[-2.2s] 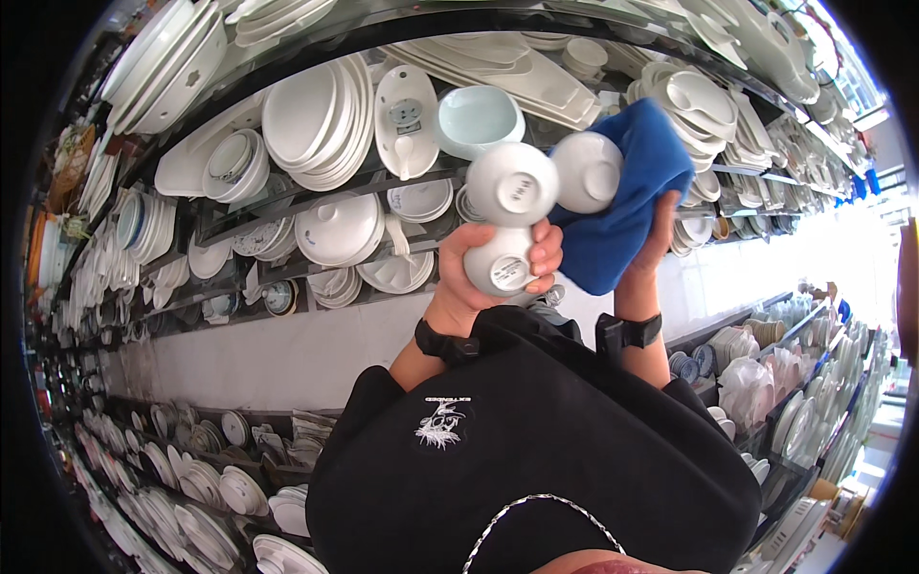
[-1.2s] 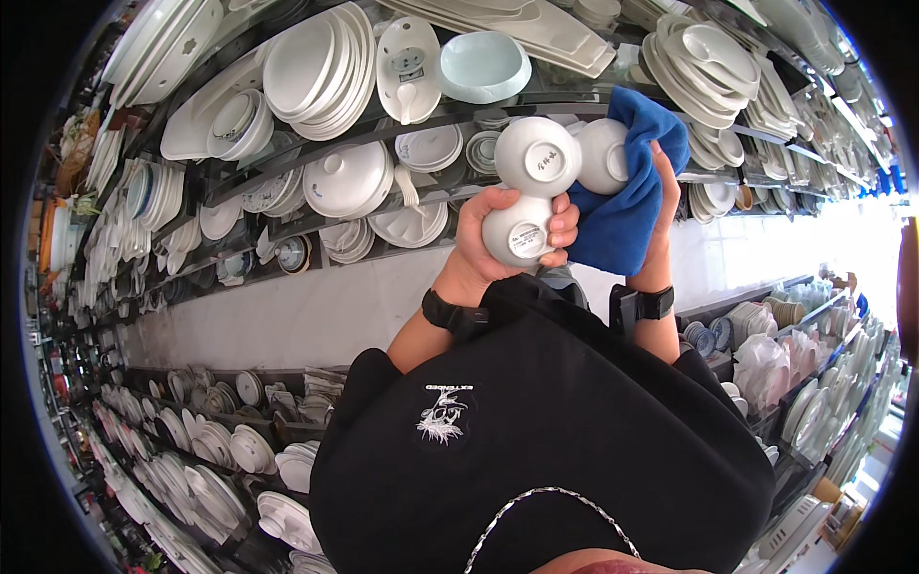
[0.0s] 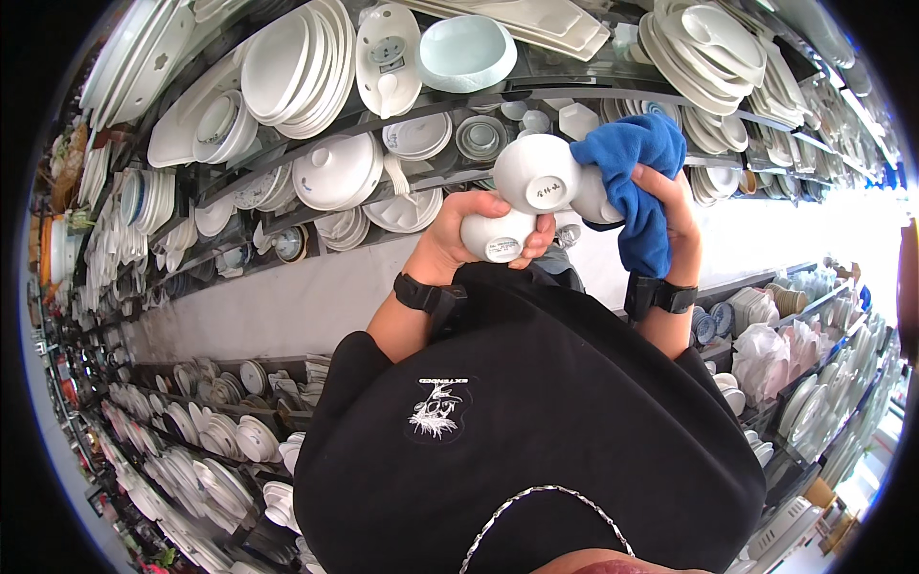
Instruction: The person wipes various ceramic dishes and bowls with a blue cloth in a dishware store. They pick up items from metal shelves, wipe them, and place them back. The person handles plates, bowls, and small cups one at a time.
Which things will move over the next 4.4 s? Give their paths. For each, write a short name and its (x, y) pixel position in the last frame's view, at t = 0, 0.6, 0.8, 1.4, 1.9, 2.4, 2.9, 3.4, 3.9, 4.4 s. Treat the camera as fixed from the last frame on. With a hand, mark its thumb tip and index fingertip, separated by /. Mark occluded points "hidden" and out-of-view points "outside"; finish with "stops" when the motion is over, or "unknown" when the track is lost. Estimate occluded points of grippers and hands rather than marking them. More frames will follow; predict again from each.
white and blue three-section dish: (540, 184) (593, 212) (587, 203) (526, 150) (534, 155) (550, 164) (539, 173) (534, 154) (498, 108) (489, 99)
blue cloth: (636, 172) (641, 140) (635, 140) (596, 164) (580, 164) (596, 166) (597, 157) (594, 138) (634, 153) (490, 185)
left hand: (497, 201)/(545, 225) (560, 255)/(563, 213) (552, 239)/(549, 192) (509, 193)/(492, 159) (528, 202)/(507, 164) (493, 164)/(536, 183) (495, 168)/(553, 199) (489, 162)/(551, 185) (458, 134)/(533, 148) (468, 151)/(491, 145)
right hand: (638, 165)/(619, 134) (645, 135)/(625, 109) (636, 133)/(614, 112) (624, 135)/(592, 122) (566, 165)/(566, 137) (587, 168)/(583, 140) (576, 173)/(569, 151) (573, 140)/(565, 131) (587, 167)/(586, 144) (491, 224)/(486, 164)

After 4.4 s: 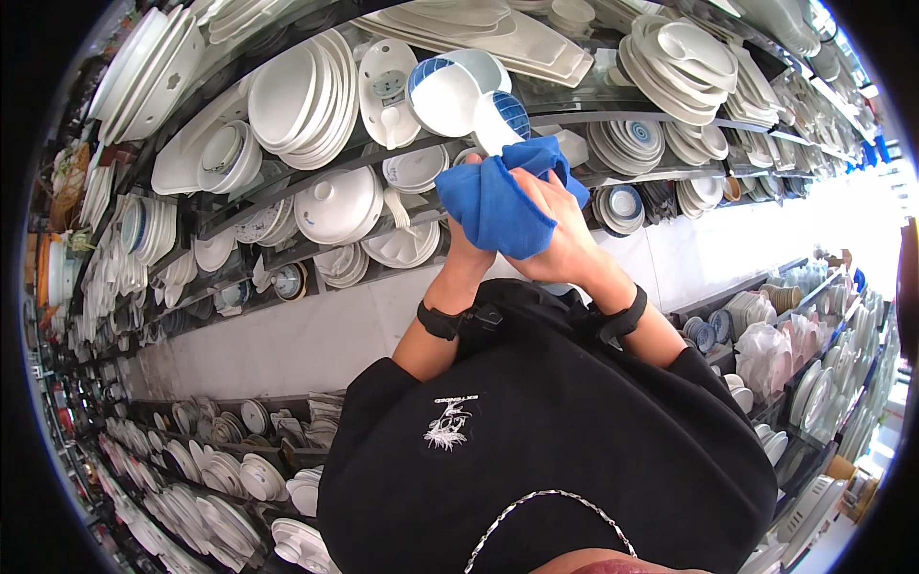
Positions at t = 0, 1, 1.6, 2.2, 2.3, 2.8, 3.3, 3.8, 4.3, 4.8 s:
white and blue three-section dish: (495, 123) (481, 122) (469, 130) (566, 227) (563, 227) (564, 213) (567, 203) (543, 162) (533, 149) (528, 148)
blue cloth: (503, 201) (525, 202) (532, 212) (608, 227) (602, 238) (591, 231) (588, 219) (568, 242) (559, 246) (563, 250)
left hand: (479, 172)/(499, 166) (449, 160)/(494, 150) (442, 165)/(487, 157) (556, 238)/(574, 259) (550, 240)/(571, 264) (553, 228)/(560, 249) (542, 224)/(531, 233) (525, 183)/(515, 197) (516, 165)/(507, 181) (513, 166)/(507, 184)
right hand: (504, 238)/(500, 181) (527, 231)/(521, 180) (524, 228)/(516, 186) (603, 220)/(593, 214) (596, 231)/(586, 228) (580, 231)/(578, 222) (586, 209)/(586, 206) (573, 228)/(571, 229) (562, 233)/(561, 233) (565, 238)/(564, 238)

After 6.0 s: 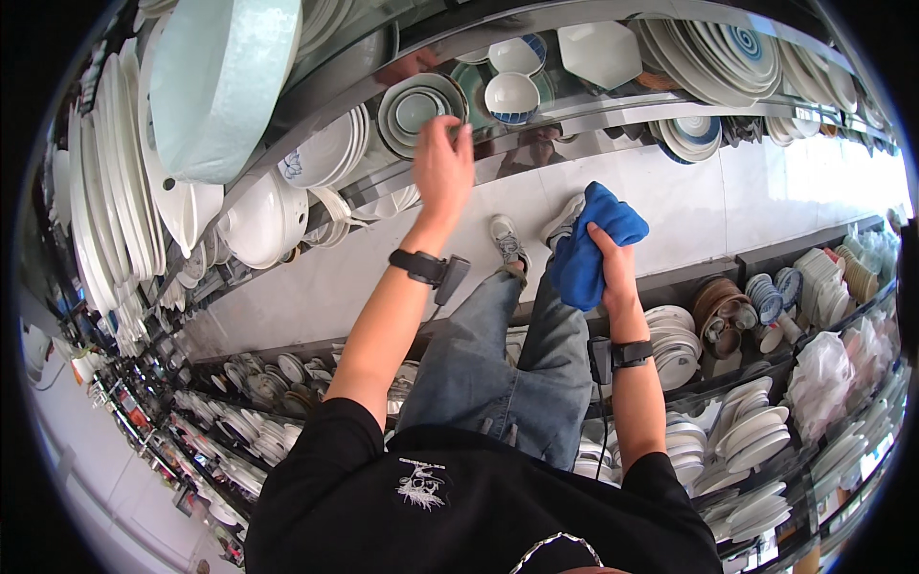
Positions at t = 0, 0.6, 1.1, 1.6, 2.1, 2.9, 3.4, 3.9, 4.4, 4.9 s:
blue cloth: (590, 243) (576, 240) (563, 313) outside hidden hidden hidden hidden hidden hidden
small floral ceramic cup: (416, 112) (414, 111) (426, 260) outside hidden hidden hidden hidden hidden hidden
left hand: (468, 128)/(455, 127) (426, 134)/(423, 129) (403, 287)/(419, 285) outside outside unknown
right hand: (591, 225)/(591, 216) (574, 223)/(574, 212) (616, 323)/(565, 266) outside/(397, 537) unknown

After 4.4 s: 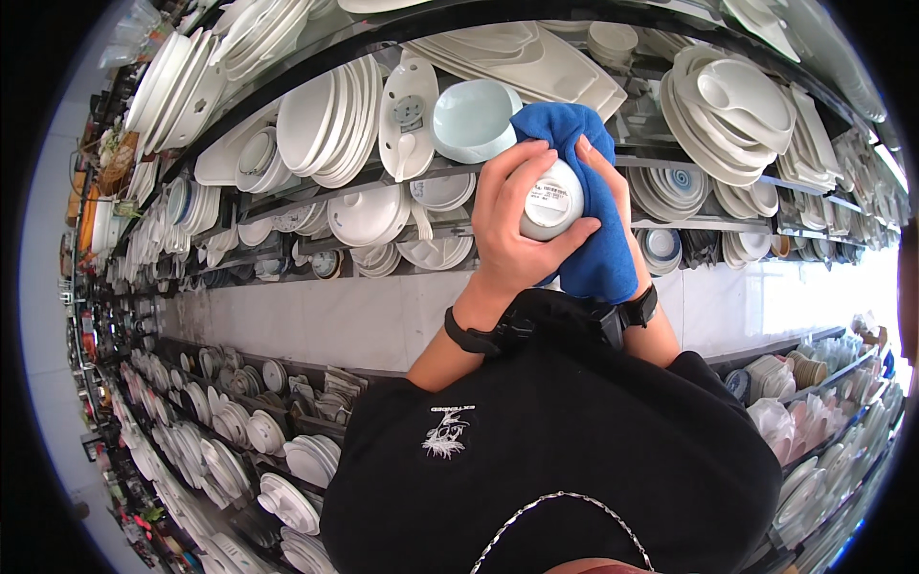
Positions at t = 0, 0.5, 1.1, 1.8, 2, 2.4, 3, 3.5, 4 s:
blue cloth: (592, 201) (596, 203) (593, 205) (594, 209) (583, 214) (548, 201) (540, 218) (527, 218) (567, 276)
small floral ceramic cup: (549, 198) (550, 192) (542, 187) (546, 181) (530, 192) (498, 187) (500, 190) (490, 184) (532, 205)
left hand: (595, 218)/(550, 154) (591, 207)/(553, 153) (590, 211)/(529, 144) (558, 210)/(523, 133) (521, 198)/(526, 144) (457, 156)/(504, 142) (467, 166)/(502, 150) (459, 162)/(490, 147) (532, 190)/(538, 163)
right hand: (586, 138)/(539, 128) (596, 139)/(550, 127) (571, 207)/(554, 153) (561, 225)/(550, 166) (530, 247)/(534, 181) (505, 244)/(518, 184) (522, 209)/(530, 184) (504, 249)/(513, 192) (539, 256)/(522, 220)

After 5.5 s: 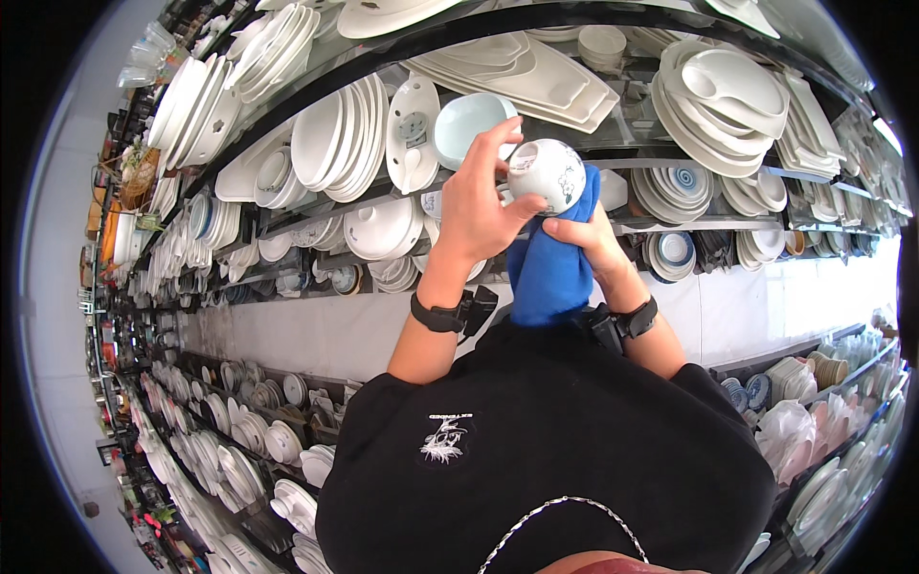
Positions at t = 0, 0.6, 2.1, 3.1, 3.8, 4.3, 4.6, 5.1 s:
blue cloth: (553, 258) (556, 270) (582, 273) (574, 246) (545, 282) (560, 270) (565, 280) (574, 296)
small floral ceramic cup: (546, 178) (541, 189) (538, 209) (461, 204) (516, 259) (534, 250) (550, 220) (564, 187)
left hand: (558, 204)/(522, 131) (564, 232)/(540, 140) (562, 242)/(544, 172) (413, 195)/(460, 173) (517, 259)/(517, 246) (541, 262)/(523, 258) (558, 232)/(544, 227) (575, 202)/(558, 195)
right hand: (548, 223)/(538, 179) (558, 234)/(533, 190) (574, 240)/(544, 215) (583, 223)/(566, 212) (561, 246)/(550, 244) (582, 244)/(570, 244) (591, 258)/(580, 255) (600, 278)/(588, 275)

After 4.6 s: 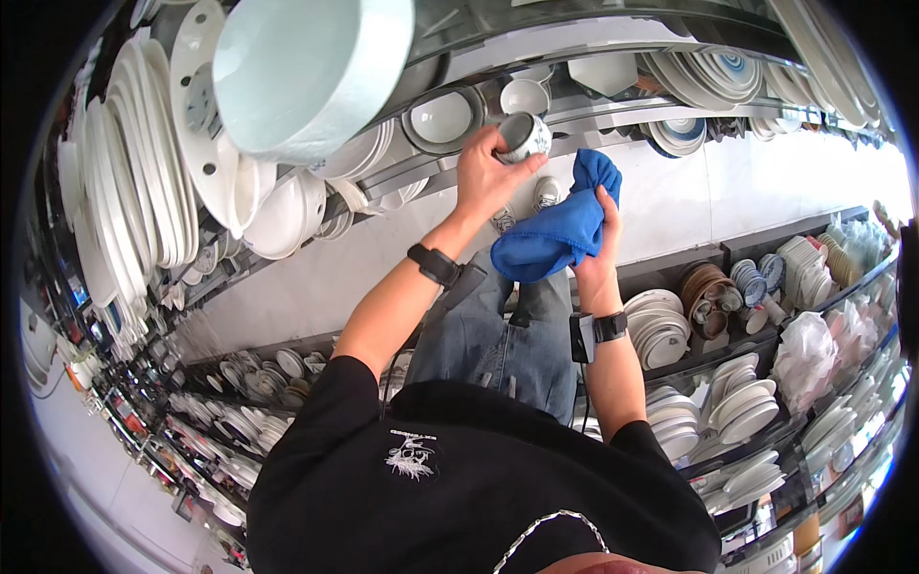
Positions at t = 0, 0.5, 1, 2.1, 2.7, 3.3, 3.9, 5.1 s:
blue cloth: (563, 227) (579, 243) (574, 240) (553, 225) (549, 228) (561, 215) (555, 210) (671, 462)
small floral ceramic cup: (523, 138) (532, 67) (529, 68) hidden hidden hidden hidden hidden
dark-rimmed bowl with blue pattern: (441, 118) (441, 118) (441, 118) (441, 118) (448, 118) (453, 124) (494, 234) (571, 406)
left hand: (542, 159)/(514, 151) (555, 88)/(524, 80) (549, 83)/(520, 75) (461, 131)/(443, 105) (465, 132)/(449, 92) (458, 126)/(441, 95) (496, 217)/(501, 154) (536, 380)/(504, 208)
right hand: (600, 189)/(580, 179) (614, 211)/(594, 204) (604, 205)/(584, 201) (580, 187)/(564, 185) (573, 187)/(557, 186) (581, 197)/(562, 185) (521, 262)/(551, 180) (792, 434)/(645, 326)

